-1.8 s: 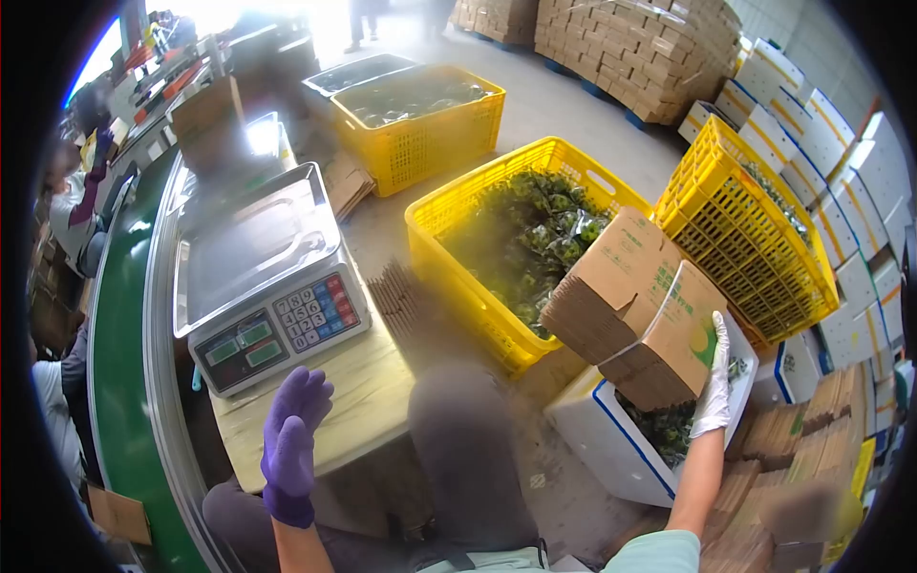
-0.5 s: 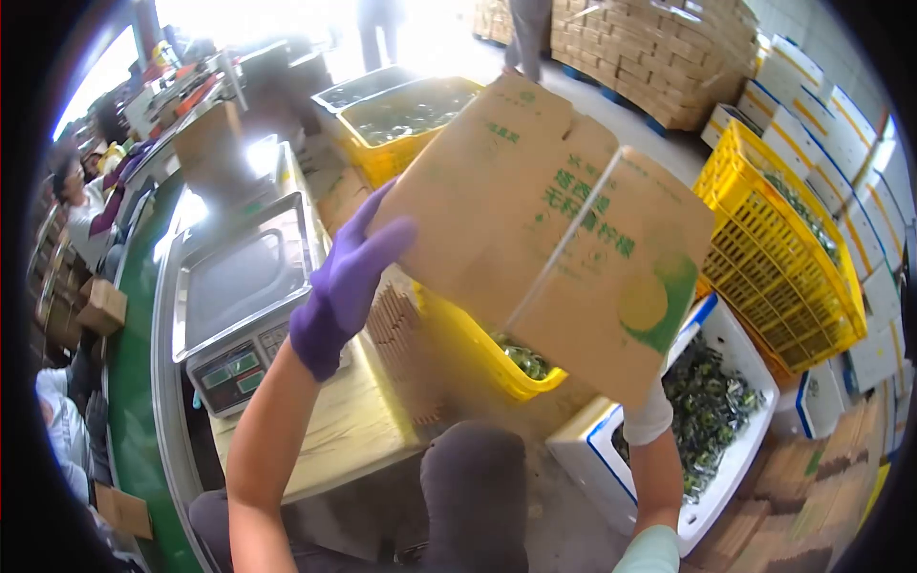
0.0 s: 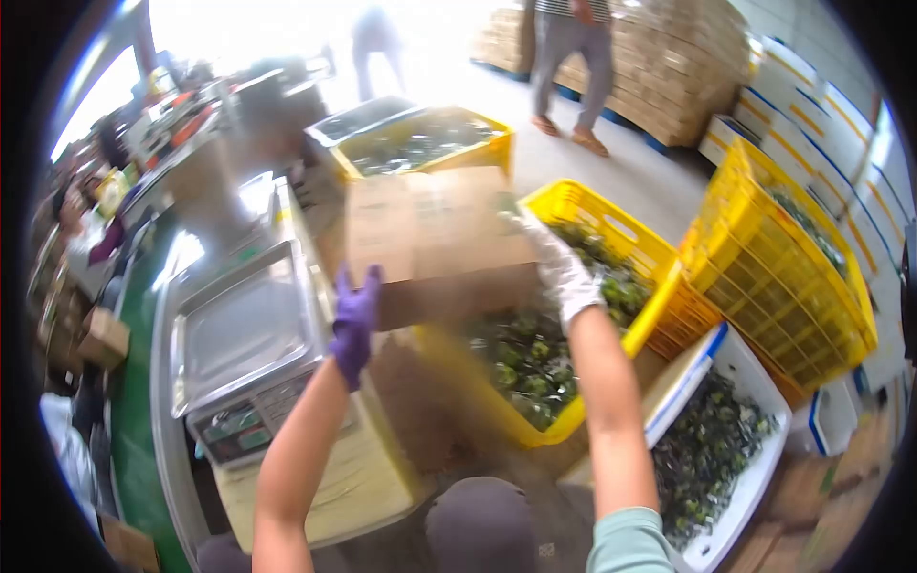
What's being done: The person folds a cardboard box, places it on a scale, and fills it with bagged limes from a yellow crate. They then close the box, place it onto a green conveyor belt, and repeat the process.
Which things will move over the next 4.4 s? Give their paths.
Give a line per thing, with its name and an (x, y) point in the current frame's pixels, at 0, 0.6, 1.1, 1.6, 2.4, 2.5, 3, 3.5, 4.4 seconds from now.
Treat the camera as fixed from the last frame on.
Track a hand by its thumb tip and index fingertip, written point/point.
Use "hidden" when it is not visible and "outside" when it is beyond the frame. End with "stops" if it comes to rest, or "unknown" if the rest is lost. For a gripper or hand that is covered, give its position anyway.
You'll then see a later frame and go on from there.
strapped bundle of flat cardboard boxes: (437, 244) (652, 252) (703, 322) (672, 349) stops
left hand: (371, 271)/(349, 265) (542, 293)/(521, 243) (665, 402)/(656, 316) (351, 515)/(342, 485) (311, 450)/(347, 438) (292, 466)/(335, 463) outside outside (449, 457)/(446, 429)
right hand: (530, 205)/(507, 197) (721, 301)/(732, 258) (768, 352)/(767, 342) (496, 379)/(501, 361) (405, 413)/(400, 408) (344, 432)/(344, 440) (313, 496)/(321, 502) (257, 551)/(288, 559) (452, 434)/(456, 427)

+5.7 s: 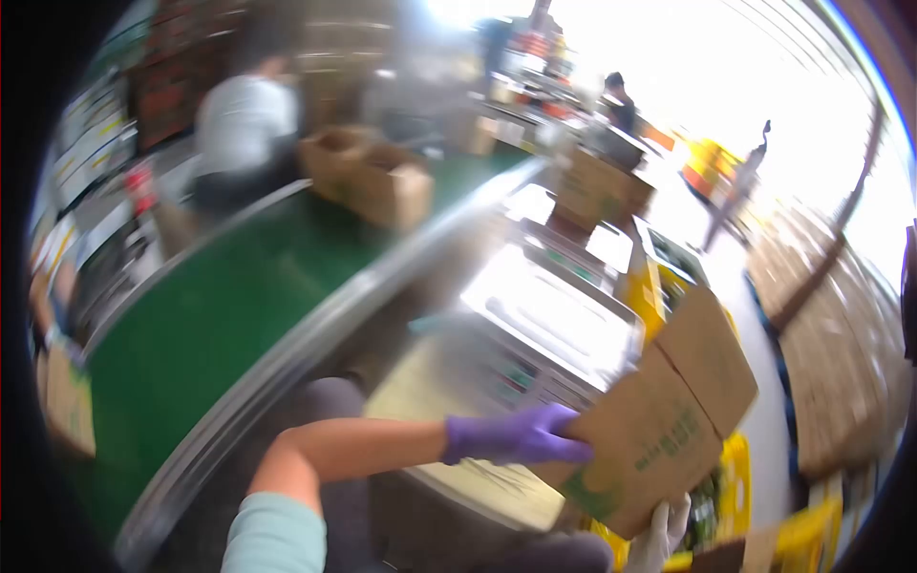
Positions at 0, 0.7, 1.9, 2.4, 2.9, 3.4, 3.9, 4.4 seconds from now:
cardboard box with green print: (656, 423) (433, 492) hidden (518, 497) (521, 503) (506, 456) (543, 486) (536, 478)
left hand: (589, 451)/(601, 436) (505, 506)/(530, 497) unknown
right hand: (674, 502)/(681, 485) (610, 449)/(622, 406) unknown

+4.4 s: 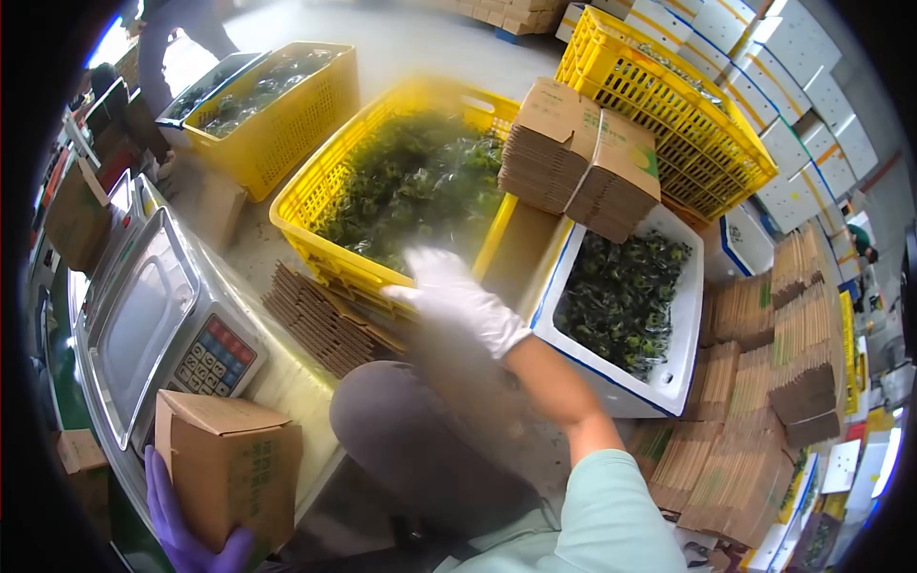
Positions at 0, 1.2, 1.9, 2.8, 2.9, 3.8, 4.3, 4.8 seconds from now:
cardboard box with green print: (229, 473) (224, 292) (348, 239) (392, 240) (363, 246) (307, 264) (319, 262) (358, 243)
handful of bagged limes: hidden hidden (449, 172) (386, 236) (367, 232) (313, 265) (315, 263) hidden
handful of bagged limes: hidden hidden hidden hidden hidden (573, 312) (572, 311) (608, 239)
left hand: (237, 545)/(155, 453) (170, 392)/(147, 370) (299, 250)/(280, 248) (331, 285)/(335, 263) (353, 295)/(349, 268) (334, 347)/(314, 319) (337, 347)/(296, 308) (344, 326)/(282, 290)
right hand: (387, 292)/(413, 264) (393, 260)/(415, 247) (439, 202)/(435, 184) (481, 184)/(466, 157) (559, 160)/(539, 153) (554, 321)/(557, 286) (554, 324)/(559, 290) (628, 232)/(627, 203)

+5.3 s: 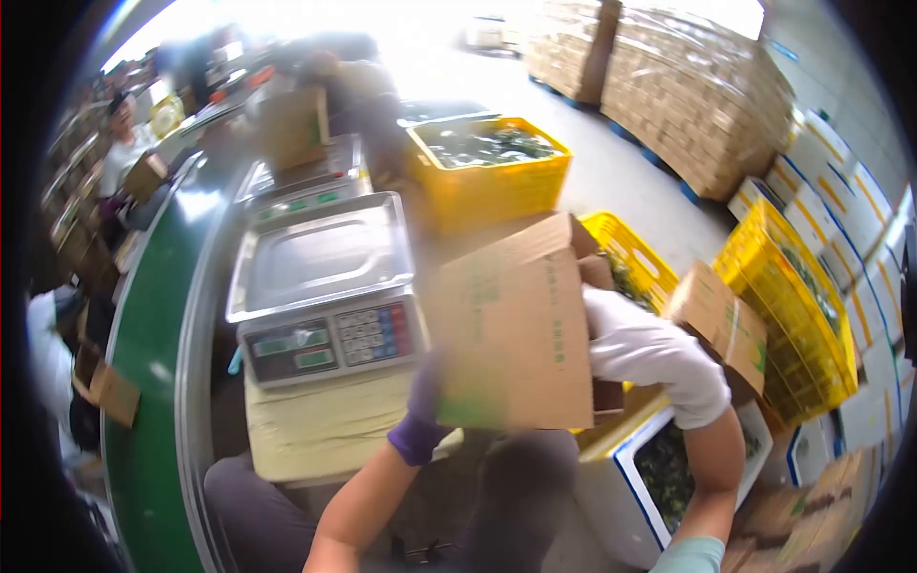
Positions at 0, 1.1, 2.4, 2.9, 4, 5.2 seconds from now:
cardboard box with green print: (516, 327) (314, 279) stops
small bunch of bagged limes: hidden (562, 305) (547, 324) (549, 297) (319, 293) hidden
left hand: (452, 350)/(471, 336) (327, 375)/(328, 333) (383, 482)/(400, 453) (371, 477)/(382, 456) (386, 523)/(407, 488) (348, 411)/(360, 393)
right hand: (551, 341)/(537, 288) (544, 313)/(555, 293) (537, 317)/(542, 325) (539, 296)/(546, 299) (418, 282)/(422, 259) (651, 480)/(673, 475)

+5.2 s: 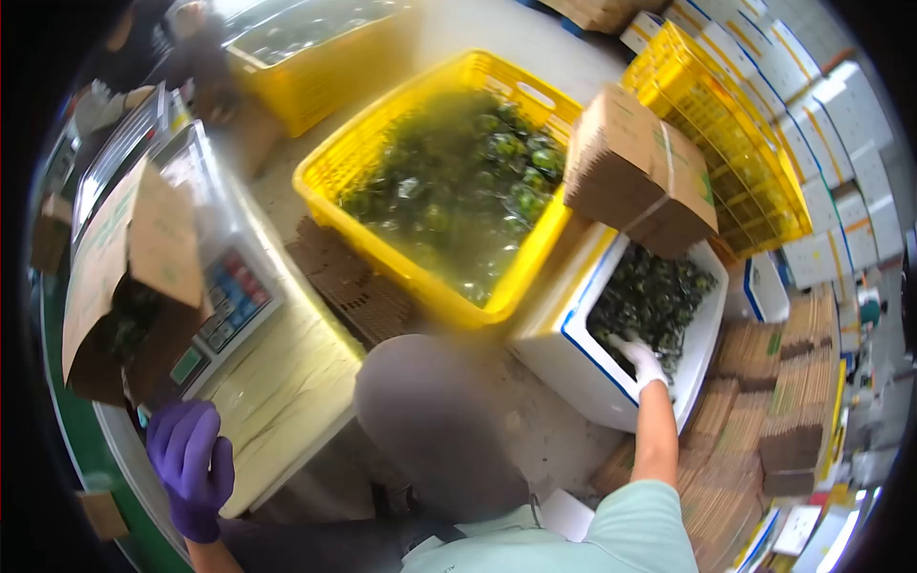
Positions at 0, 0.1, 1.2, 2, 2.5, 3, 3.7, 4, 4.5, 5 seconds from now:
cardboard box with green print: (132, 286) (132, 286) (132, 286) (132, 286) (132, 286) (132, 286) (141, 258) (156, 250) (115, 288) (226, 445)
left hand: (217, 440)/(210, 417) (229, 439)/(229, 414) (257, 441)/(246, 423) (263, 513)/(250, 497) (291, 521)/(280, 506) (301, 518)/(289, 505) (51, 281)/(58, 255) (60, 256)/(94, 234) unknown
right hand: (611, 339)/(632, 326) (589, 351)/(599, 337) (368, 203)/(370, 164) (159, 348)/(122, 350) (156, 291)/(137, 221) (171, 331)/(131, 205) (140, 152)/(139, 170) (143, 145)/(135, 171) (150, 341)/(103, 202) (162, 449)/(150, 386)

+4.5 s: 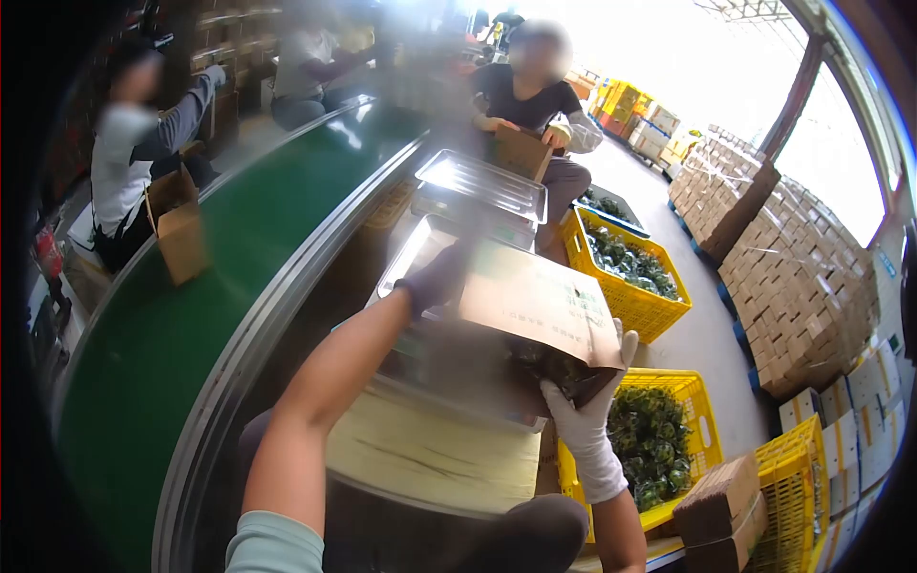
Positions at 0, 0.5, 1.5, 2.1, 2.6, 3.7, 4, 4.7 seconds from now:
cardboard box with green print: (533, 327) (464, 460) (444, 452) (439, 450) (440, 453) (442, 457) (440, 460) (430, 494)
left hand: (482, 231)/(507, 251) (375, 377)/(389, 368) (403, 388)/(432, 392) (400, 382)/(431, 388) (405, 390)/(421, 395) (392, 451)/(430, 416) (413, 459)/(431, 403) (417, 475)/(469, 416)
right hand: (544, 389)/(631, 333) (524, 443)/(521, 403) (445, 472)/(453, 453) (427, 469)/(437, 432) (451, 461)/(444, 444) (509, 527)/(492, 444) (477, 488)/(503, 441) (449, 563)/(469, 533)

